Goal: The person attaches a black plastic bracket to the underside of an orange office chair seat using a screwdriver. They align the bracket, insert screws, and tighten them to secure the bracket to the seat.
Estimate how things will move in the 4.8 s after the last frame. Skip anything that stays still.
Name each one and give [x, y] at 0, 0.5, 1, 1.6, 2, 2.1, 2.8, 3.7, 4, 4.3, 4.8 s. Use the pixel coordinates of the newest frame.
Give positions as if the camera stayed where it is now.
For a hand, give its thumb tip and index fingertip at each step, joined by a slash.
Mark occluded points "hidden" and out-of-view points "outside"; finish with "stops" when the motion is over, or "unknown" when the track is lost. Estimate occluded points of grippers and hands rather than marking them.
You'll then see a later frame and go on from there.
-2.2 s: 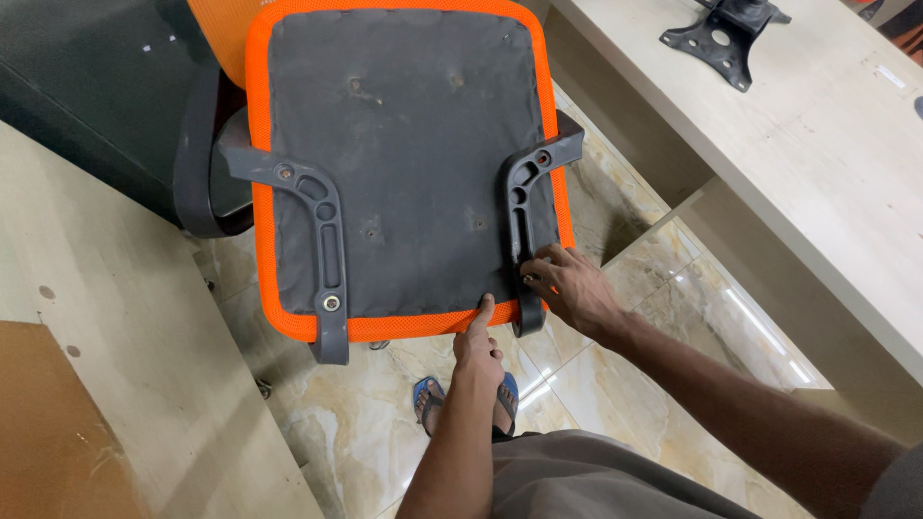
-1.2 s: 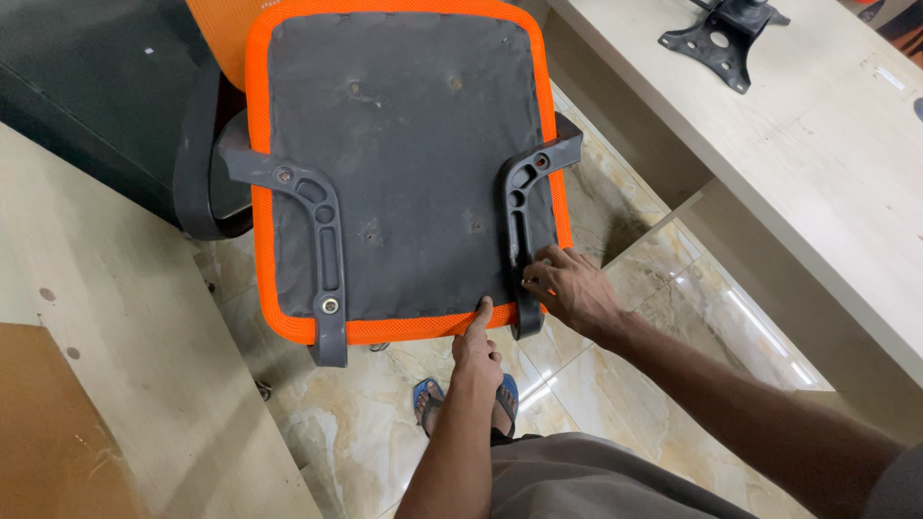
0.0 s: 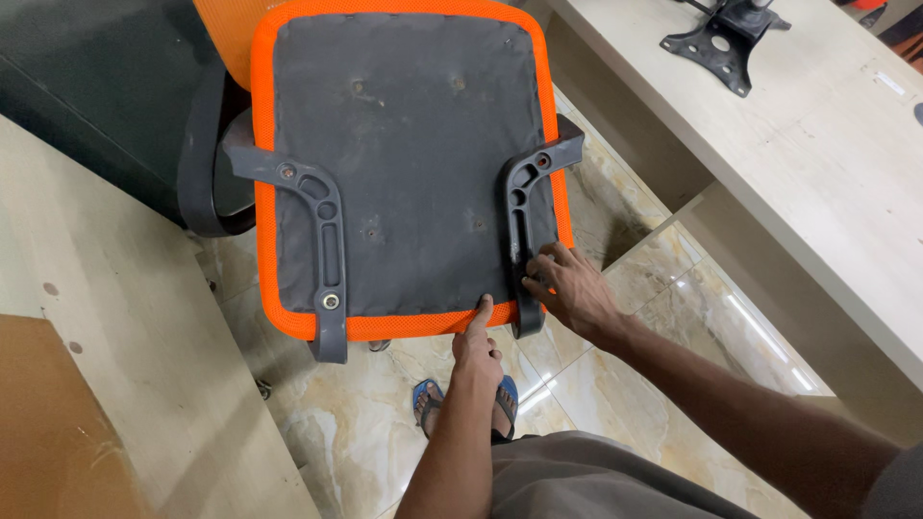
left hand: [488, 295]/[484, 320] [488, 294]/[487, 317] [487, 293]/[487, 318] [491, 294]/[493, 309] [517, 260]/[524, 260] [501, 249]/[509, 236] [558, 180]/[548, 165] [531, 170]/[530, 148] [521, 177]/[524, 148] stops
right hand: [525, 284]/[531, 272] [528, 288]/[531, 272] [524, 287]/[525, 274] [541, 279]/[542, 274] [545, 273]/[544, 271] [549, 267]/[549, 266] [556, 200]/[554, 184] [554, 192]/[540, 222] [553, 193]/[541, 218] [554, 192]/[539, 216] [558, 189]/[544, 210]

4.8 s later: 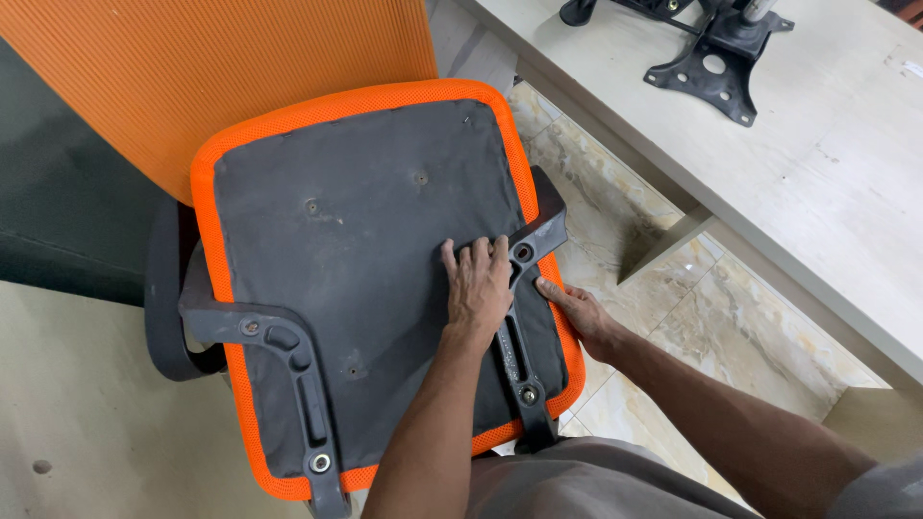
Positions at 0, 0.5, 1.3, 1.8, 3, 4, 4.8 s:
small metal screw: hidden hidden [536, 241] [524, 250] stops
left hand: [500, 284]/[500, 241] [505, 268]/[503, 243] stops
right hand: [542, 281]/[531, 299] [596, 250]/[585, 246] [541, 246]/[550, 234] [529, 259]/[530, 246] [529, 254]/[520, 244] [517, 260]/[524, 247] [516, 256]/[524, 248]

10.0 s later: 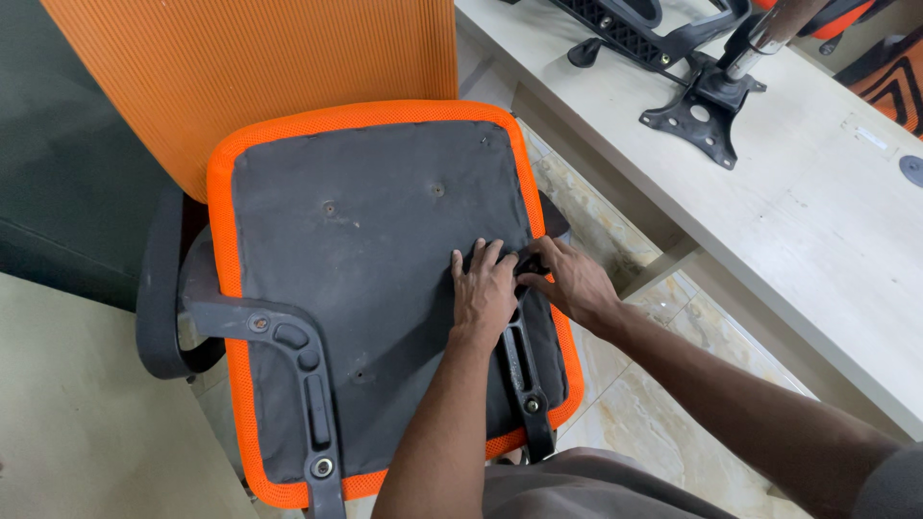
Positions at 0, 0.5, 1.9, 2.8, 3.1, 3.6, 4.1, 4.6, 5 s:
left hand: [512, 280]/[513, 256] [513, 282]/[513, 258] [512, 279]/[512, 256] [512, 286]/[505, 258] [510, 289]/[502, 262] [512, 290]/[498, 263] [507, 297]/[485, 268] [505, 302]/[458, 264] [507, 303]/[458, 259]
right hand: [523, 279]/[535, 258] [526, 279]/[528, 262] [524, 269]/[535, 263] [530, 278]/[533, 265] [532, 284]/[532, 268] [542, 282]/[543, 257] [537, 280]/[532, 270] [527, 280]/[536, 275] [532, 283]/[548, 276]

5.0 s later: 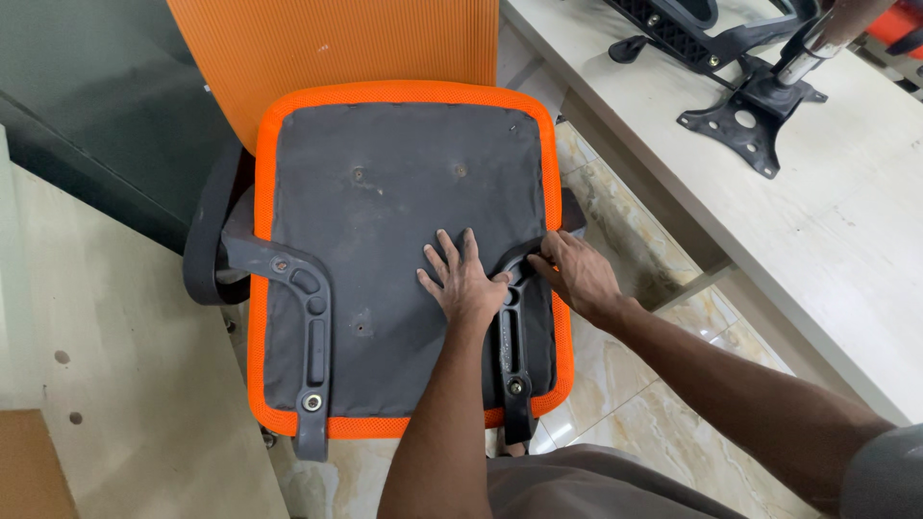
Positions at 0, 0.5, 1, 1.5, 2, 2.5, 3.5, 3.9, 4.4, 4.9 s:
right hand: [533, 261]/[551, 256] [538, 264]/[536, 251] [538, 264]/[546, 257] [539, 264]/[552, 255] [529, 254]/[540, 231] [533, 257]/[536, 248] [531, 255]/[557, 260] [533, 257]/[545, 253] [533, 260]/[553, 257] [532, 261]/[538, 239]

